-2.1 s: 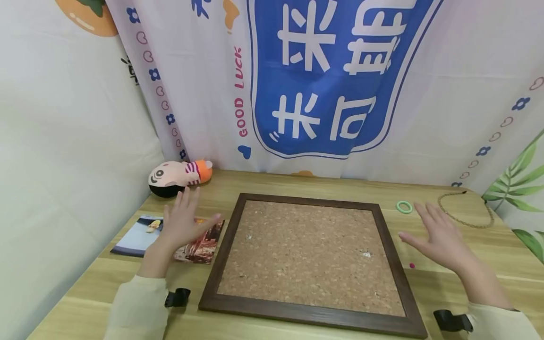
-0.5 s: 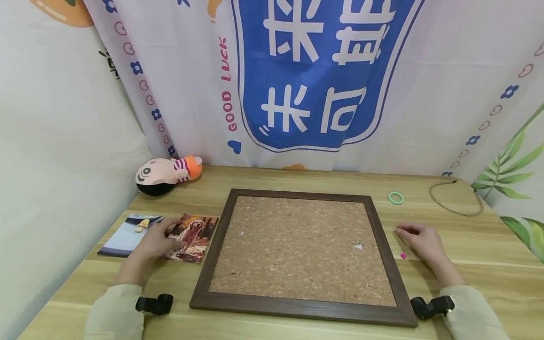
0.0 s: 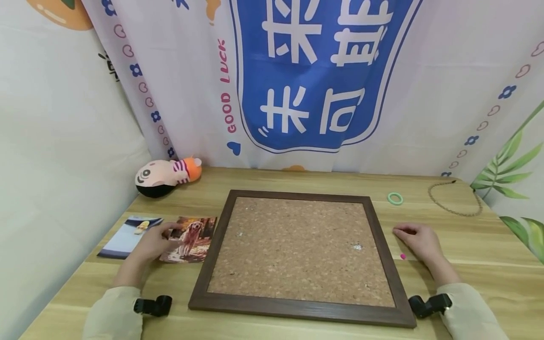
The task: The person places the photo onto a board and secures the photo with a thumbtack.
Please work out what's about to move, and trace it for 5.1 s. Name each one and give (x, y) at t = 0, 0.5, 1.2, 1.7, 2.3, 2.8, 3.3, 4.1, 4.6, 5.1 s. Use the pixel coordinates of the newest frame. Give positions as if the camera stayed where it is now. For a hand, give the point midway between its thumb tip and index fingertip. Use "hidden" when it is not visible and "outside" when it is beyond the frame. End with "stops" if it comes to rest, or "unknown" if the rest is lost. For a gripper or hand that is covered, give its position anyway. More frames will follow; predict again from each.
dog photo: (189, 239) (185, 234) (198, 202) (246, 191) (310, 197) (339, 211) (344, 223) (347, 225) stops
pale thumbtack: (394, 231) (404, 232) (410, 216) (390, 199) (363, 186) (354, 184) (351, 195) (342, 206) stops
left hand: (175, 234) (167, 225) (176, 195) (223, 187) (289, 190) (316, 204) (322, 215) (324, 221) (324, 218) (329, 221)
right hand: (386, 227) (397, 225) (398, 213) (380, 198) (354, 183) (343, 182) (342, 194) (335, 204) stops

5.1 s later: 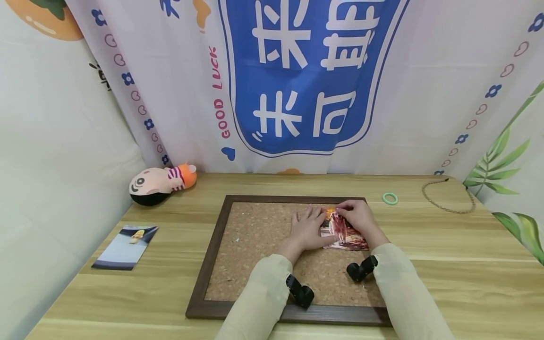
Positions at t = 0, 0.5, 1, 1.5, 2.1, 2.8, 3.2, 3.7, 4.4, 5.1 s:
right hand: (329, 208) (329, 210) (329, 210) (329, 208) (329, 210) (328, 210) (328, 200) (357, 188) (392, 224) (392, 248)

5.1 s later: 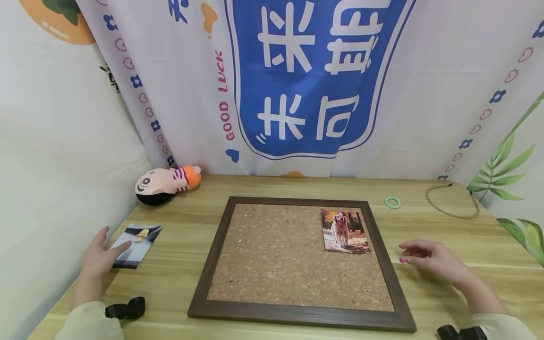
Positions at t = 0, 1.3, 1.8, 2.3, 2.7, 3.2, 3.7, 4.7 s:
blue photo with yellow figure: (133, 246) (132, 246) (139, 247) (144, 244) (151, 239) (165, 229) (192, 212) (246, 208)
bright pink thumbtack: (401, 260) (398, 264) (405, 263) (406, 257) (404, 257) (402, 251) (397, 232) (320, 192)
left hand: (112, 230) (123, 242) (123, 244) (124, 242) (130, 235) (147, 224) (173, 207) (228, 203)
right hand: (394, 251) (387, 264) (388, 264) (389, 257) (390, 259) (393, 250) (386, 229) (309, 191)

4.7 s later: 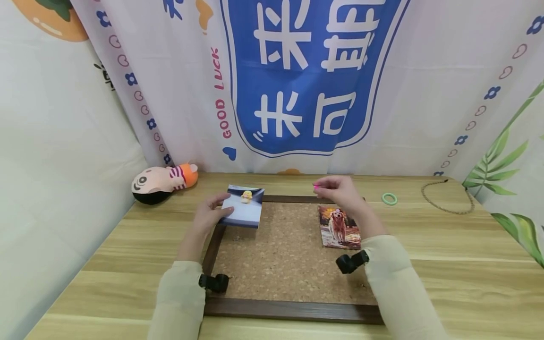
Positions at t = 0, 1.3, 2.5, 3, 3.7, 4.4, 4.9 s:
blue photo with yellow figure: (243, 206) (250, 222) (250, 223) hidden hidden hidden hidden
bright pink thumbtack: (317, 189) (263, 211) (259, 220) (255, 214) (254, 207) stops
left hand: (225, 202) (234, 220) (239, 219) unknown
right hand: (307, 188) (254, 212) (249, 220) (247, 214) (244, 205) stops

